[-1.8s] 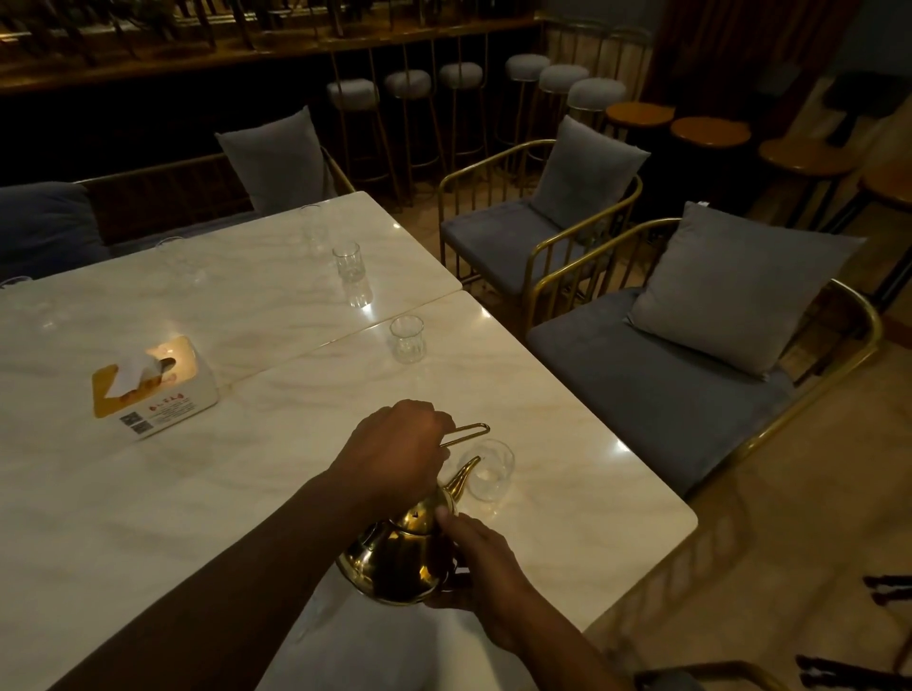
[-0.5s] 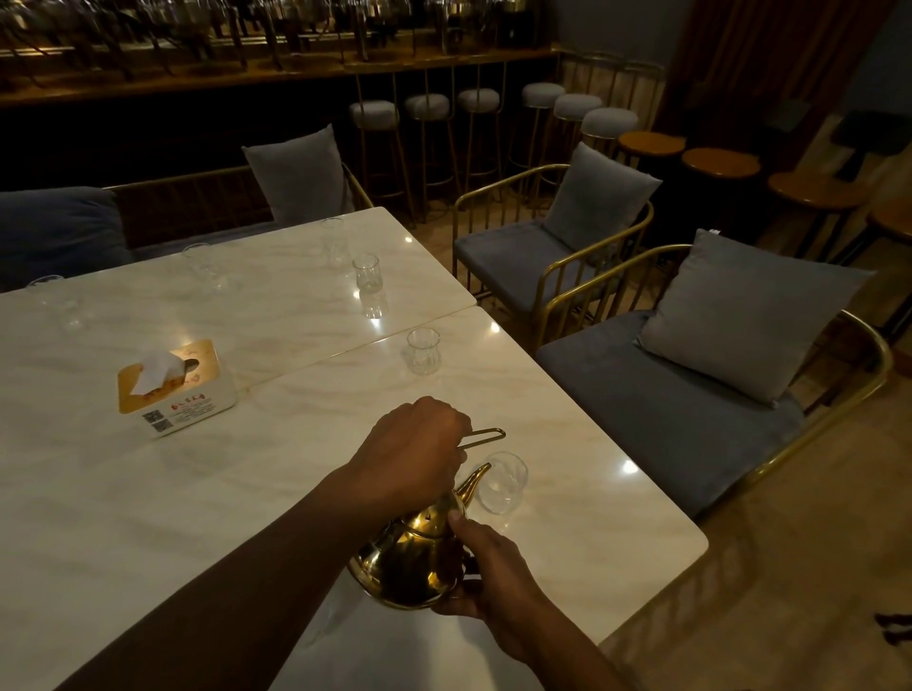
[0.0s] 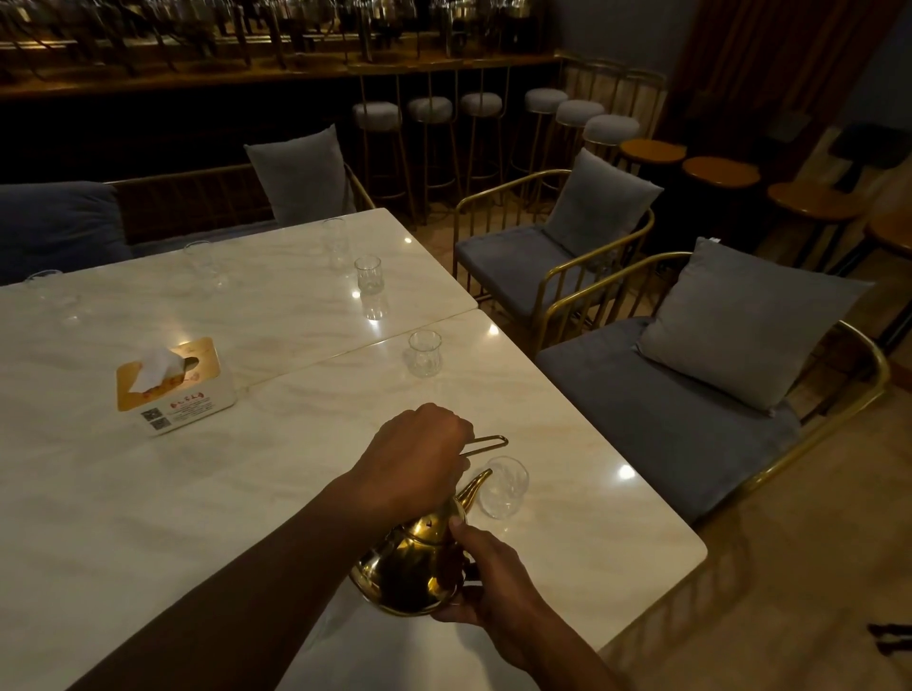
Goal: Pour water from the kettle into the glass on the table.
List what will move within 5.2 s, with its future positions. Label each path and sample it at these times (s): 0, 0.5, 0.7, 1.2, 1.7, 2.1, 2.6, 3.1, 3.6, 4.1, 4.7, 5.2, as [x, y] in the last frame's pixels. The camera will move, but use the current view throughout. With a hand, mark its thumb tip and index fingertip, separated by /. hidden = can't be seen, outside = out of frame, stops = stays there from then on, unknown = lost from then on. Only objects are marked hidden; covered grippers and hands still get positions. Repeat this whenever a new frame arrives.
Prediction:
golden kettle: [416, 557] [423, 559] [433, 551] [490, 475] [575, 358] [560, 345] [516, 352] [501, 353] [489, 355] [491, 350] stops
left hand: [473, 450]/[469, 438] [464, 462]/[466, 434] [457, 470]/[465, 431] [502, 390]/[495, 379] [566, 313]/[553, 296] [543, 311]/[528, 291] [497, 325]/[477, 315] [474, 310]/[454, 303] [459, 303]/[439, 299] [451, 293]/[434, 293] stops
right hand: [452, 518]/[444, 534] [455, 522]/[459, 528] [466, 523]/[477, 520] [515, 440]/[520, 436] [569, 341]/[550, 331] [552, 327]/[531, 323] [500, 343]/[490, 331] [484, 348]/[466, 351] [478, 348]/[461, 359] [476, 344]/[472, 360] [478, 338]/[476, 352] [481, 337]/[478, 352]

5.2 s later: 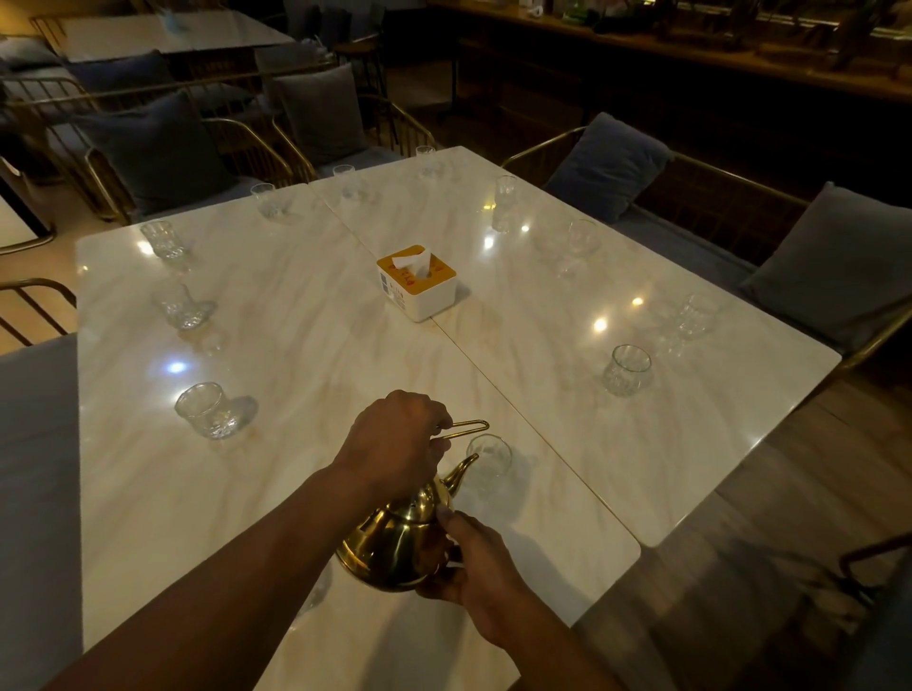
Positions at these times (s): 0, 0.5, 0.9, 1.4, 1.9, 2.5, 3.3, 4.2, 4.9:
golden kettle: [400, 533] [401, 536] [402, 535] [404, 533] [447, 490] [589, 392] [605, 393] [613, 386] [615, 384]
left hand: [453, 434]/[454, 415] [454, 434]/[455, 413] [455, 432]/[456, 412] [427, 447]/[436, 414] [450, 412]/[462, 379] [608, 324]/[609, 306] [643, 321]/[635, 317] [650, 316]/[641, 313] [654, 311]/[644, 308]
right hand: [437, 513]/[425, 518] [439, 514]/[426, 521] [441, 514]/[429, 519] [432, 518]/[448, 511] [479, 477]/[507, 454] [605, 384]/[611, 375] [620, 384]/[605, 396] [630, 376]/[615, 386] [629, 373]/[613, 382]

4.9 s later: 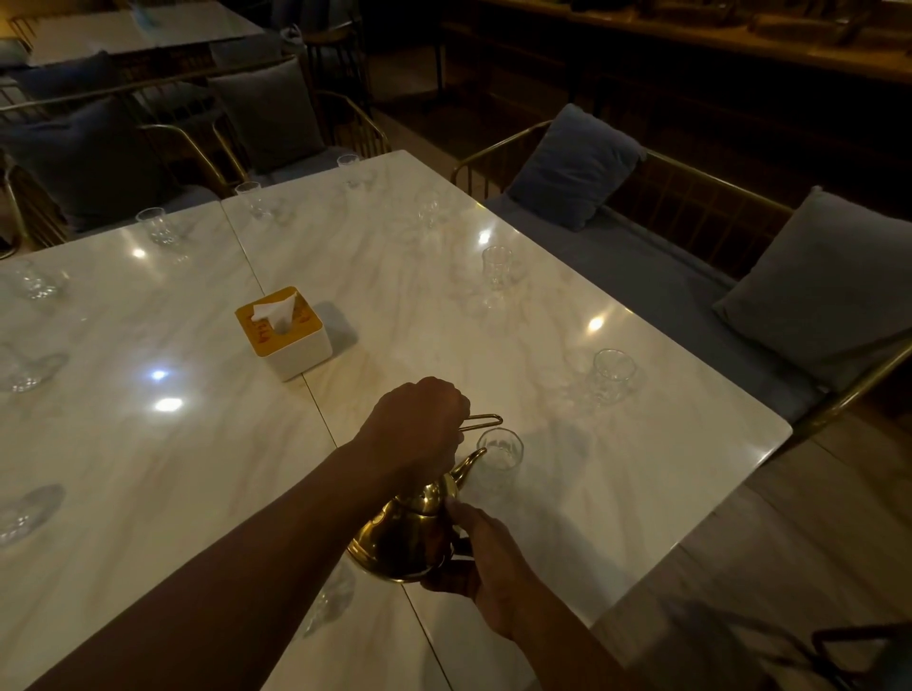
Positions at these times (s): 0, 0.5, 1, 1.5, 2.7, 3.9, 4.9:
golden kettle: [409, 529] [410, 528] [412, 530] [459, 506] [620, 427] [629, 421] [636, 421]
left hand: [466, 427]/[463, 416] [469, 426]/[465, 411] [444, 445]/[443, 416] [479, 417]/[480, 394] [647, 335]/[633, 325] [649, 321]/[633, 318] [655, 319]/[638, 316]
right hand: [444, 502]/[430, 510] [447, 505]/[434, 513] [447, 515]/[456, 507] [493, 483]/[513, 462] [633, 407]/[615, 417] [642, 394]/[624, 412] [646, 393]/[629, 410]

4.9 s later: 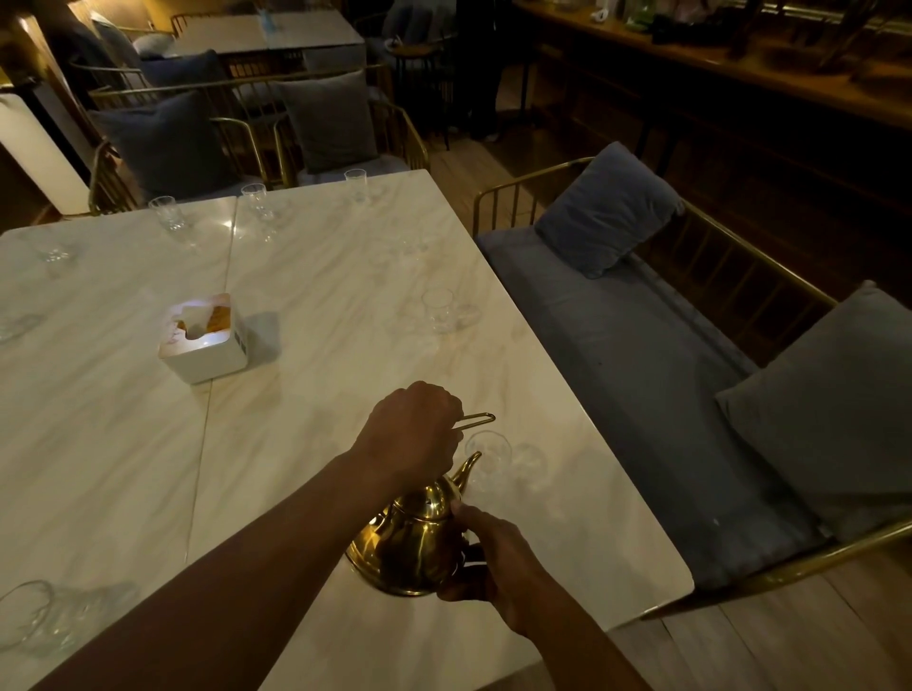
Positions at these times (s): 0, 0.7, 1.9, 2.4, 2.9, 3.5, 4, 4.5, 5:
golden kettle: [410, 537] [411, 539] [551, 352] [562, 339] [525, 321] [497, 302] [488, 308] [483, 304] [485, 299]
left hand: [463, 423]/[458, 412] [452, 437]/[450, 413] [541, 298]/[528, 276] [537, 300]/[519, 278] [494, 284]/[477, 268] [471, 267]/[453, 256] [457, 252]/[441, 248] [452, 245]/[436, 241] [450, 241]/[433, 235]
right hand: [451, 503]/[438, 517] [453, 511]/[444, 517] [552, 346]/[548, 323] [552, 326]/[558, 306] [509, 307]/[508, 295] [495, 289]/[470, 306] [480, 301]/[468, 317] [476, 293]/[468, 311] [479, 279]/[469, 305]

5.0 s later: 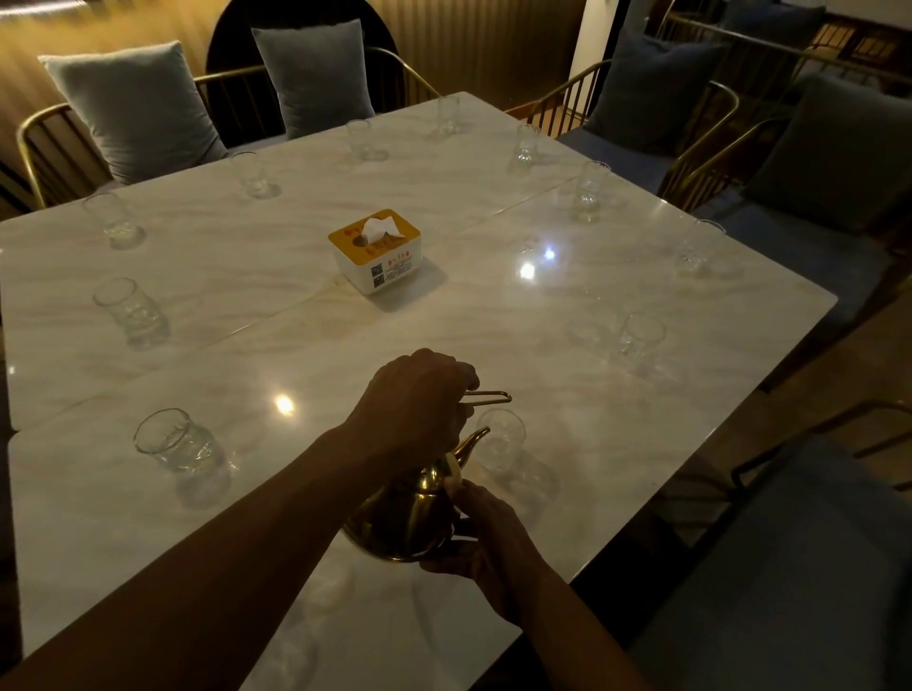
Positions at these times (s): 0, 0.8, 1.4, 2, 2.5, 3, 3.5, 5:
golden kettle: [405, 506] [401, 511] [402, 509] [407, 509] [439, 477] [571, 368] [621, 356] [628, 340]
left hand: [474, 403]/[479, 373] [473, 403]/[479, 373] [475, 400]/[480, 371] [446, 423]/[452, 387] [459, 394]/[462, 357] [598, 296]/[595, 266] [659, 284]/[657, 267] [682, 266]/[683, 239]
right hand: [446, 482]/[429, 483] [441, 485]/[425, 487] [441, 481]/[424, 485] [442, 499]/[449, 479] [476, 458]/[491, 428] [599, 346]/[593, 341] [637, 343]/[624, 353] [647, 321]/[624, 344]

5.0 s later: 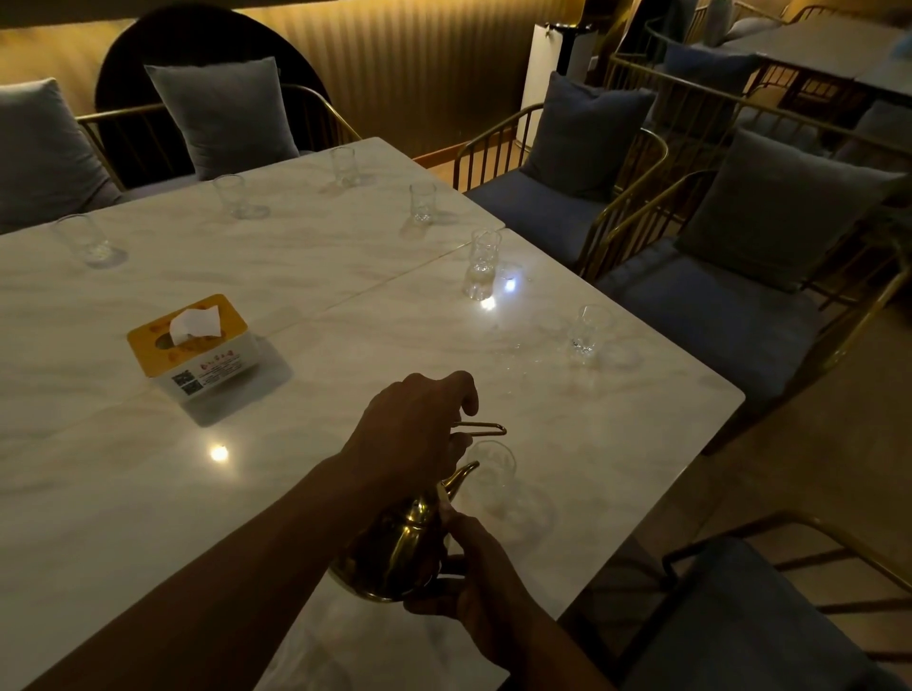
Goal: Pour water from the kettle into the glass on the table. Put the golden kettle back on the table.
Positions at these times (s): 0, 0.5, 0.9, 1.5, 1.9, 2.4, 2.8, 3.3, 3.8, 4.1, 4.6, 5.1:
golden kettle: [395, 546] [391, 546] [394, 549] [392, 552] [395, 554] [426, 549] [479, 478] [573, 369] [655, 321] [648, 335] [658, 337] [691, 354]
left hand: [473, 437]/[473, 402] [472, 436]/[473, 400] [473, 437]/[474, 402] [471, 443]/[469, 406] [458, 456]/[458, 419] [457, 484]/[459, 432] [509, 402]/[509, 361] [582, 288]/[575, 268] [637, 269]/[611, 263] [622, 289]/[613, 280] [629, 301]/[614, 293] [697, 356]/[665, 377]
right hand: [438, 506]/[423, 522] [435, 506]/[422, 521] [438, 508]/[422, 524] [439, 512]/[427, 525] [439, 519]/[437, 523] [467, 515]/[477, 485] [517, 432]/[524, 407] [576, 321]/[557, 314] [639, 253]/[626, 260] [643, 309]/[609, 276] [622, 307]/[599, 301] [681, 336]/[652, 333]

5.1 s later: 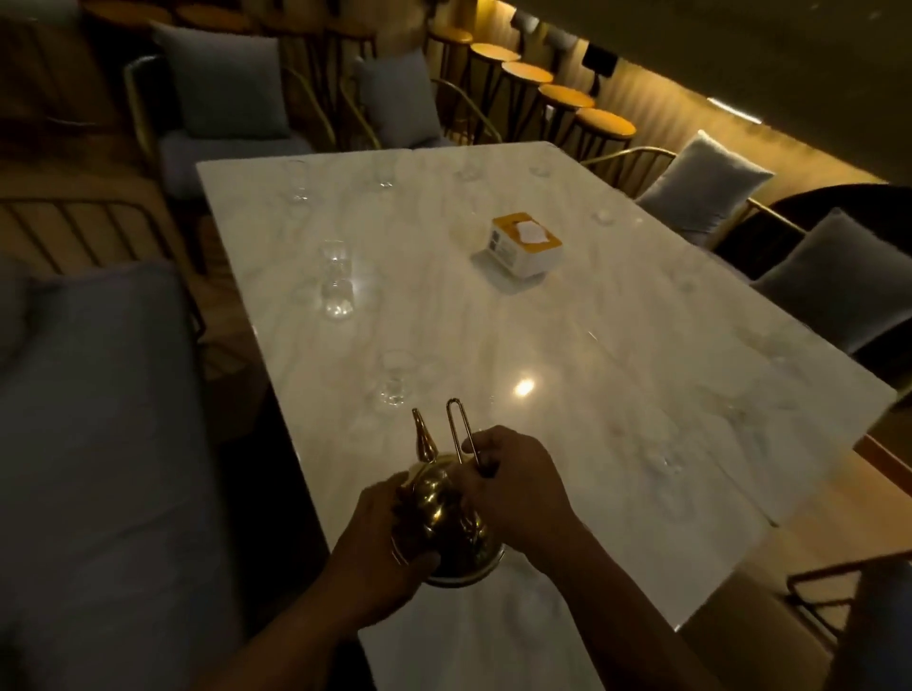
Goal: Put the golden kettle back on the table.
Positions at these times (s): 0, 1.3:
golden kettle: [447, 519] [395, 491]
left hand: [453, 556]/[427, 484] [406, 532]/[375, 462]
right hand: [455, 464]/[465, 439] [409, 474]/[411, 453]

